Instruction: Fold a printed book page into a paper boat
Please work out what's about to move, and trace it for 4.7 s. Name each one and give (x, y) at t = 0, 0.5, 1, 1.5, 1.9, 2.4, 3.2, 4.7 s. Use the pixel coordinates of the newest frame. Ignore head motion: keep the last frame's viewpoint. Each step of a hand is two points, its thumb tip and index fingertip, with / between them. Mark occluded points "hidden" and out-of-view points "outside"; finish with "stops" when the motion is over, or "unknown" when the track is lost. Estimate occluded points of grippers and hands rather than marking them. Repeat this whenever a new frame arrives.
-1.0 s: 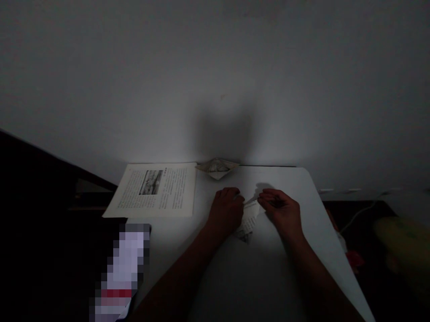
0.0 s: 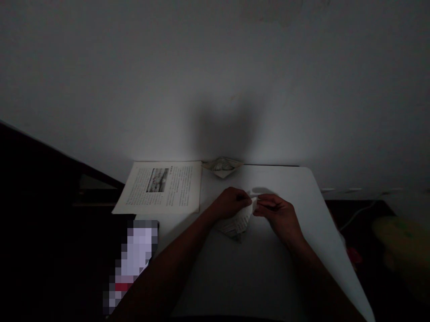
partly folded printed book page: (239, 220) (237, 222) (236, 224) (240, 222) (242, 220) (242, 215) (249, 215) (244, 210)
left hand: (251, 202)/(250, 207) (253, 204)/(250, 210) (252, 207)/(252, 208) (252, 203)/(253, 205) (254, 202)/(254, 202) (252, 195)/(252, 195) (243, 210)/(247, 204) (238, 201)/(239, 202)
right hand: (256, 206)/(258, 199) (254, 207)/(265, 208) (256, 203)/(255, 202) (255, 204)/(256, 202) (255, 210)/(257, 200) (255, 207)/(254, 199) (263, 203)/(261, 199) (256, 209)/(260, 198)

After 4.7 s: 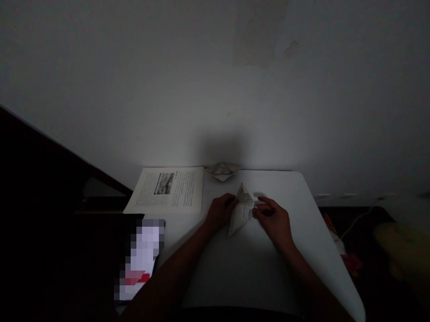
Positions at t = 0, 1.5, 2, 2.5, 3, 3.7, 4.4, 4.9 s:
partly folded printed book page: (242, 209) (233, 219) (233, 215) (236, 207) (241, 198) (241, 199) (240, 201) (238, 202)
left hand: (237, 201)/(238, 202) (231, 198)/(229, 206) (228, 193)/(226, 201) (233, 193)/(233, 203) (242, 211)/(239, 217) (241, 214)/(239, 218) (231, 199)/(231, 207) (229, 199)/(230, 205)
right hand: (253, 208)/(257, 198) (240, 208)/(242, 215) (248, 211)/(246, 212) (243, 215)/(247, 212) (246, 212)/(251, 219) (261, 204)/(256, 202) (257, 205)/(254, 207) (255, 206)/(254, 208)

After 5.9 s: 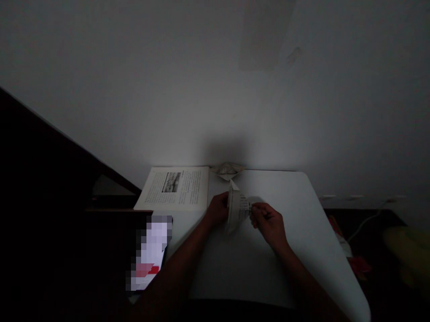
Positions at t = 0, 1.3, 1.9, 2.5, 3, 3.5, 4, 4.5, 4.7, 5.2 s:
partly folded printed book page: (236, 207) (236, 203) (240, 203) (244, 204) (249, 207) (251, 213) (253, 215) (253, 214) (252, 212) (234, 194)
left hand: (241, 209)/(241, 199) (240, 205)/(241, 189) (240, 204)/(237, 188) (248, 211)/(241, 192) (235, 199)/(240, 191) (238, 199)/(243, 192) (239, 200)/(241, 194) (243, 205)/(243, 198) (244, 205)/(242, 200) (224, 188)/(226, 186)
right hand: (254, 208)/(253, 208) (240, 211)/(245, 191) (249, 206)/(249, 205) (243, 213)/(238, 215) (249, 209)/(244, 204) (252, 211)/(249, 208) (251, 215)/(247, 205) (251, 217)/(247, 209) (253, 218)/(248, 206) (256, 203)/(257, 194)

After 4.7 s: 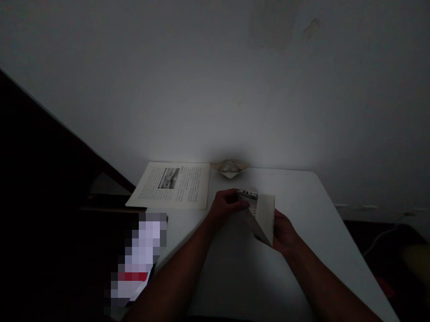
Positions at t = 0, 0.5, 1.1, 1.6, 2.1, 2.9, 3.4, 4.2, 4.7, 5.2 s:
partly folded printed book page: (259, 213) (238, 192) (241, 194) (239, 191) (243, 195) (246, 190) (240, 191) (241, 194) (247, 187) (249, 188)
left hand: (249, 204)/(247, 199) (226, 184)/(228, 183) (232, 187)/(232, 186) (242, 197)/(240, 189) (237, 192)/(240, 190) (236, 189)/(237, 190) (236, 189)/(235, 183) (230, 183)/(234, 189) (251, 208)/(233, 173) (244, 205)/(234, 177)
right hand: (260, 219)/(254, 206) (263, 203)/(264, 194) (258, 206)/(257, 196) (255, 209)/(255, 196) (259, 205)/(255, 203) (267, 200)/(266, 197) (255, 208)/(253, 206) (251, 209)/(249, 210) (259, 202)/(254, 202) (252, 207)/(246, 203)

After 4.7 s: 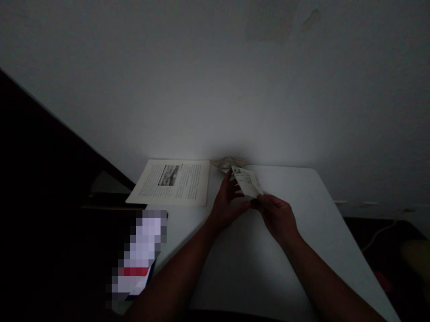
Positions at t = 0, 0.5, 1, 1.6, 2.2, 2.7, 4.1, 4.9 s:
partly folded printed book page: (247, 183) (248, 184) (247, 186) (244, 185) (246, 187) (237, 193) (239, 191) (243, 205)
left hand: (250, 203)/(233, 169) (244, 201)/(233, 173) (239, 193)/(236, 175) (229, 191)/(234, 176) (237, 198)/(241, 179) (237, 187)/(238, 188) (238, 189)/(238, 190) (238, 198)/(236, 183)
right hand: (259, 198)/(254, 198) (251, 203)/(245, 199) (249, 205)/(242, 204) (250, 204)/(245, 205) (253, 202)/(253, 211) (251, 207)/(254, 209) (259, 195)/(255, 197) (256, 199)/(257, 203)

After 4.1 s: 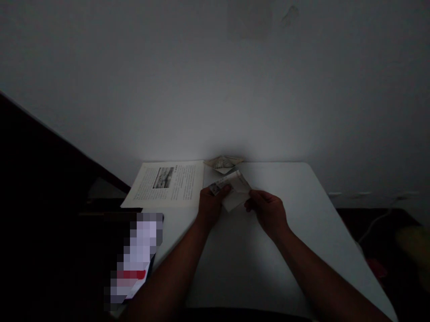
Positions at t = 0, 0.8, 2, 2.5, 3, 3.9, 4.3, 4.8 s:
partly folded printed book page: (232, 190) (236, 203) (256, 238) (242, 209) (242, 207) (245, 209) (255, 219) (253, 218)
left hand: (231, 187)/(231, 188) (231, 197)/(229, 182) (238, 245)/(247, 237) (238, 200)/(233, 188) (248, 205)/(246, 201) (246, 201)/(243, 198) (244, 204)/(240, 209) (246, 206)/(238, 211)
right hand: (251, 192)/(248, 195) (249, 196)/(251, 200) (250, 210)/(254, 213) (254, 195)/(255, 199) (253, 199)/(253, 197) (255, 197)/(257, 199) (257, 200)/(260, 203) (257, 201)/(260, 205)

